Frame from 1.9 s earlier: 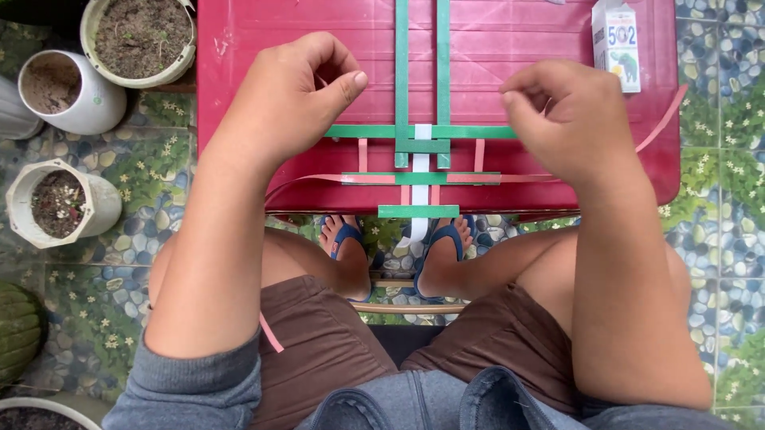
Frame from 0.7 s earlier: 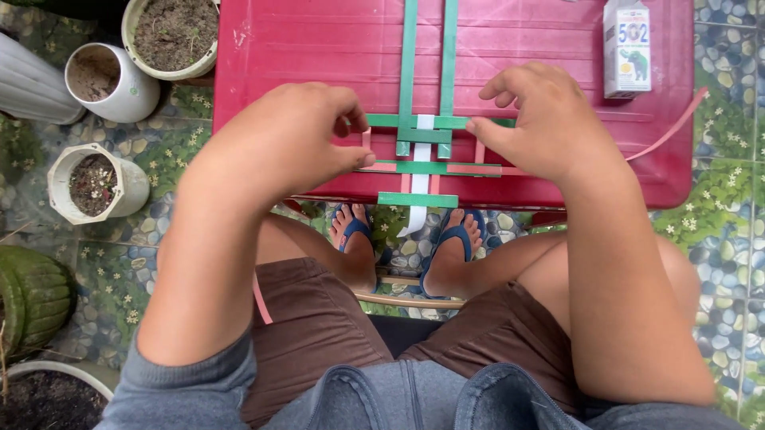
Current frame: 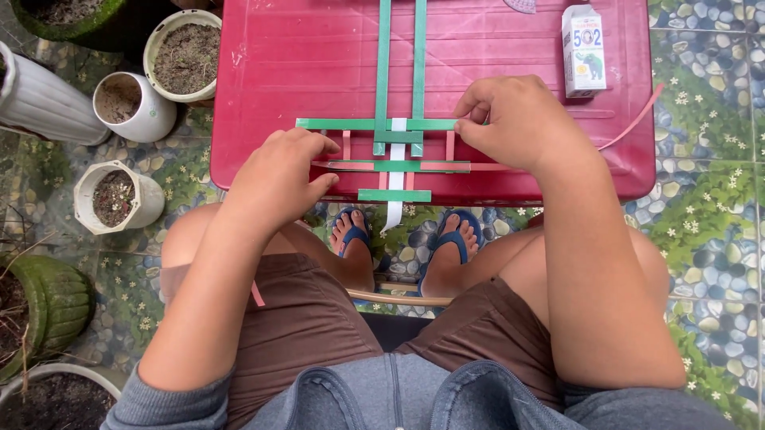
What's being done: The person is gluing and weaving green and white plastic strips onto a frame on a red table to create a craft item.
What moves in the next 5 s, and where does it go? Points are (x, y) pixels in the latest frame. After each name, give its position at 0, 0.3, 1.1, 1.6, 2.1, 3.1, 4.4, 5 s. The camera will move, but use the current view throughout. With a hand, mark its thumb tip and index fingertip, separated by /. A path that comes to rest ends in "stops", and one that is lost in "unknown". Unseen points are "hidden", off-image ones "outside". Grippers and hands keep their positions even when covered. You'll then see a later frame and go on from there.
green, white and pink plastic strip frame: (399, 119) (398, 120) (398, 119) (398, 118) (399, 116) (406, 71) (397, 61) (395, 68)
left hand: (333, 178)/(335, 154) (330, 174)/(335, 157) (247, 185)/(260, 169) (249, 193)/(248, 178) (234, 173)/(240, 159) (385, 169)/(385, 115) (378, 128)/(372, 71) (385, 163)/(386, 90)
right hand: (468, 122)/(459, 123) (469, 125)/(460, 123) (454, 157)/(446, 142) (452, 158)/(447, 142) (448, 161)/(442, 143) (513, 130)/(520, 117) (572, 119)/(579, 120) (430, 134)/(426, 124)

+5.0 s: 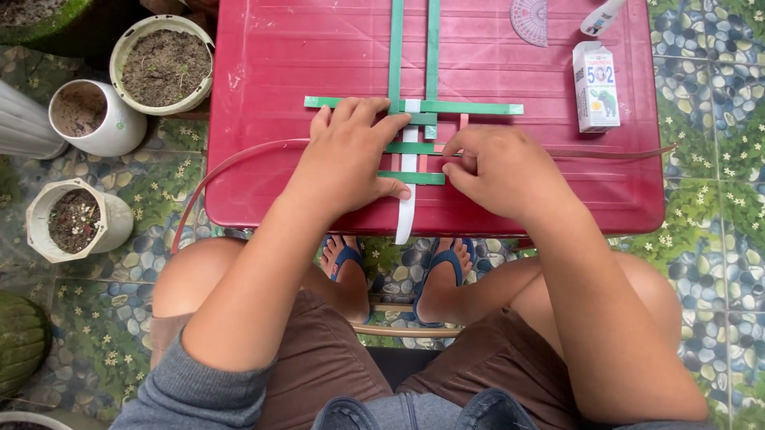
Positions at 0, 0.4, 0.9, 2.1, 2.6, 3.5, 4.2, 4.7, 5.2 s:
green, white and pink plastic strip frame: (412, 96) (414, 89) (417, 91) (416, 93) (414, 88) (418, 77) (409, 60) (418, 42) (396, 113)
left hand: (403, 196)/(405, 120) (408, 194)/(406, 127) (408, 191)/(407, 132) (400, 180)/(399, 120) (384, 163)/(380, 144) (373, 155)/(379, 138) (373, 149)/(372, 114) (337, 100)/(387, 24) unknown
right hand: (455, 169)/(448, 157) (456, 163)/(449, 148) (448, 163)/(435, 137) (437, 178)/(437, 171) (437, 178)/(435, 169) (440, 176)/(435, 166) (482, 142)/(474, 146) (751, 55)/(717, 55) (705, 63)/(671, 72)

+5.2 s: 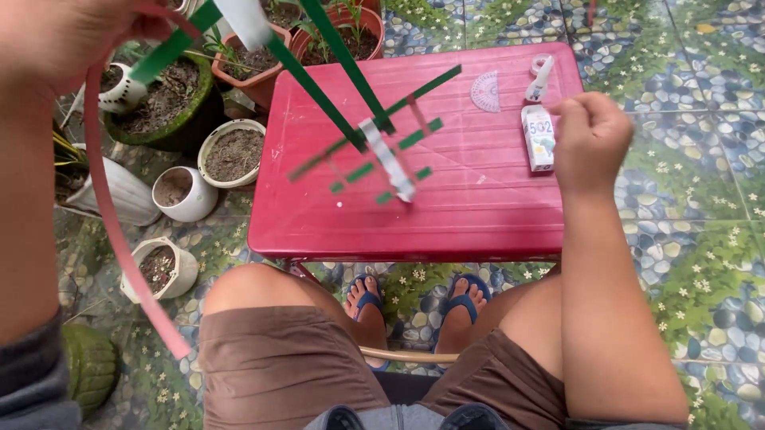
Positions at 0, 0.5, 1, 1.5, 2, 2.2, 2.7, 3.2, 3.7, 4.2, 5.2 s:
green, white and pink plastic strip frame: (363, 156) (363, 190) (371, 193) (370, 195) (386, 193) (388, 186) (352, 202) (399, 184) (397, 178) (391, 178) (377, 191)
right hand: (571, 108)/(549, 116) (516, 109)/(468, 136) (430, 159)/(440, 145) (430, 151)/(426, 112) (434, 130)/(425, 117) (428, 127)/(424, 120) (451, 124)/(441, 115) (498, 98)/(507, 127) (499, 100)/(506, 128) (465, 110)/(459, 102) (416, 141)/(393, 129)

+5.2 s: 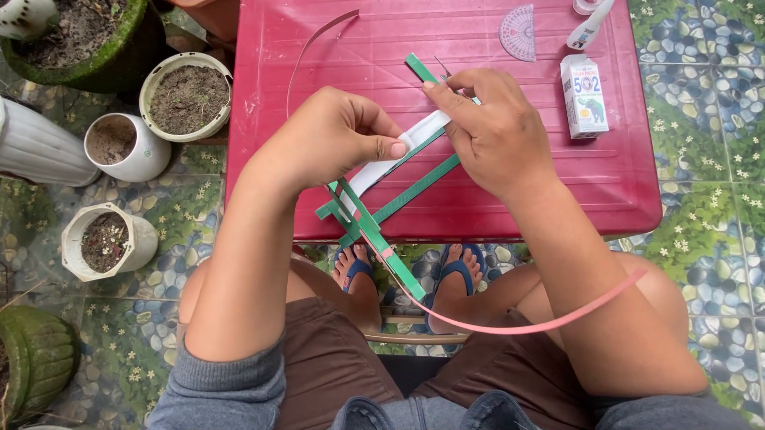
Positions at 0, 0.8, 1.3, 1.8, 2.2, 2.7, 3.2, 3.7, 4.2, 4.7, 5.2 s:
green, white and pink plastic strip frame: (400, 173) (404, 173) (409, 162) (402, 157) (379, 139) (376, 142) (376, 141) (381, 144) (381, 149) (381, 148) (386, 154)
left hand: (405, 151)/(405, 147) (414, 149)/(410, 154) (401, 139)/(393, 147) (387, 125)/(379, 134) (361, 106)/(352, 115) (356, 96)/(351, 108) (361, 100)/(356, 112) (368, 108)/(362, 117) (369, 106)/(362, 117) (368, 105)/(362, 115) (384, 123)/(373, 133)
right hand: (452, 105)/(426, 88) (453, 111)/(428, 92) (498, 95)/(489, 45) (555, 69)/(541, 44) (617, 70)/(584, 94) (541, 162)/(560, 186) (551, 171)/(552, 168) (541, 162)/(534, 165) (538, 166)/(529, 171) (531, 162)/(525, 169) (544, 127)/(535, 120)

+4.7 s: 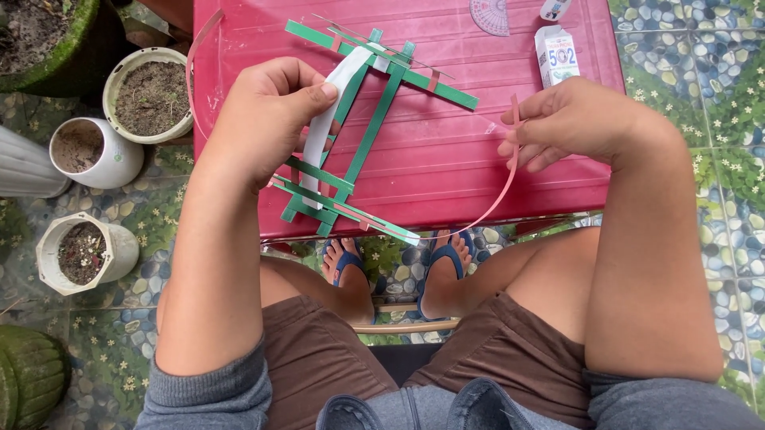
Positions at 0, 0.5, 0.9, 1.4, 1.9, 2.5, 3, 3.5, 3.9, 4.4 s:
green, white and pink plastic strip frame: (351, 134) (358, 140) (381, 161) (382, 158) (384, 160) (383, 161) (382, 167) (388, 169) (390, 173) (382, 162)
left hand: (333, 89)/(326, 100) (351, 107)/(340, 119) (385, 131)/(374, 144) (399, 144)/(389, 155) (403, 152)/(389, 160) (400, 148)/(386, 155) (399, 151)/(387, 156) (401, 152)/(384, 157) (401, 153)/(386, 158) (382, 126)/(374, 138)
right hand: (507, 138)/(502, 147) (520, 101)/(511, 94) (500, 75)/(495, 76) (478, 84)/(474, 66) (453, 81)/(457, 61) (440, 77)/(436, 62) (433, 77)/(425, 65) (430, 87)/(427, 68) (443, 83)/(427, 72) (441, 76)/(427, 63)

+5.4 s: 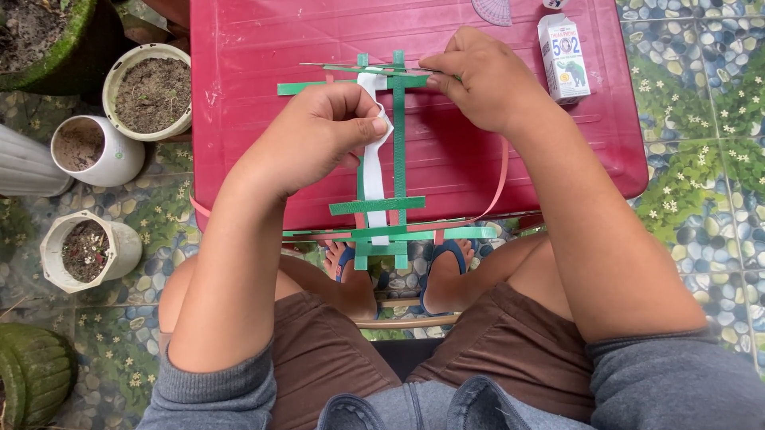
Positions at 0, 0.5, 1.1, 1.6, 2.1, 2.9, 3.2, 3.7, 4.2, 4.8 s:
left hand: (385, 122)/(373, 134) (385, 124)/(368, 137) (384, 122)/(372, 134) (381, 122)/(361, 135) (377, 121)/(362, 135) (376, 120)/(367, 133) (376, 119)/(367, 132) (379, 119)/(367, 132) (381, 110)/(365, 122) (378, 105)/(366, 116)
right hand: (433, 77)/(423, 62) (446, 64)/(425, 56) (433, 65)/(424, 54) (432, 80)/(420, 67) (432, 82)/(421, 65) (428, 74)/(427, 64) (424, 73)/(426, 62) (431, 75)/(430, 68) (434, 77)/(433, 65) (438, 72)/(439, 62)

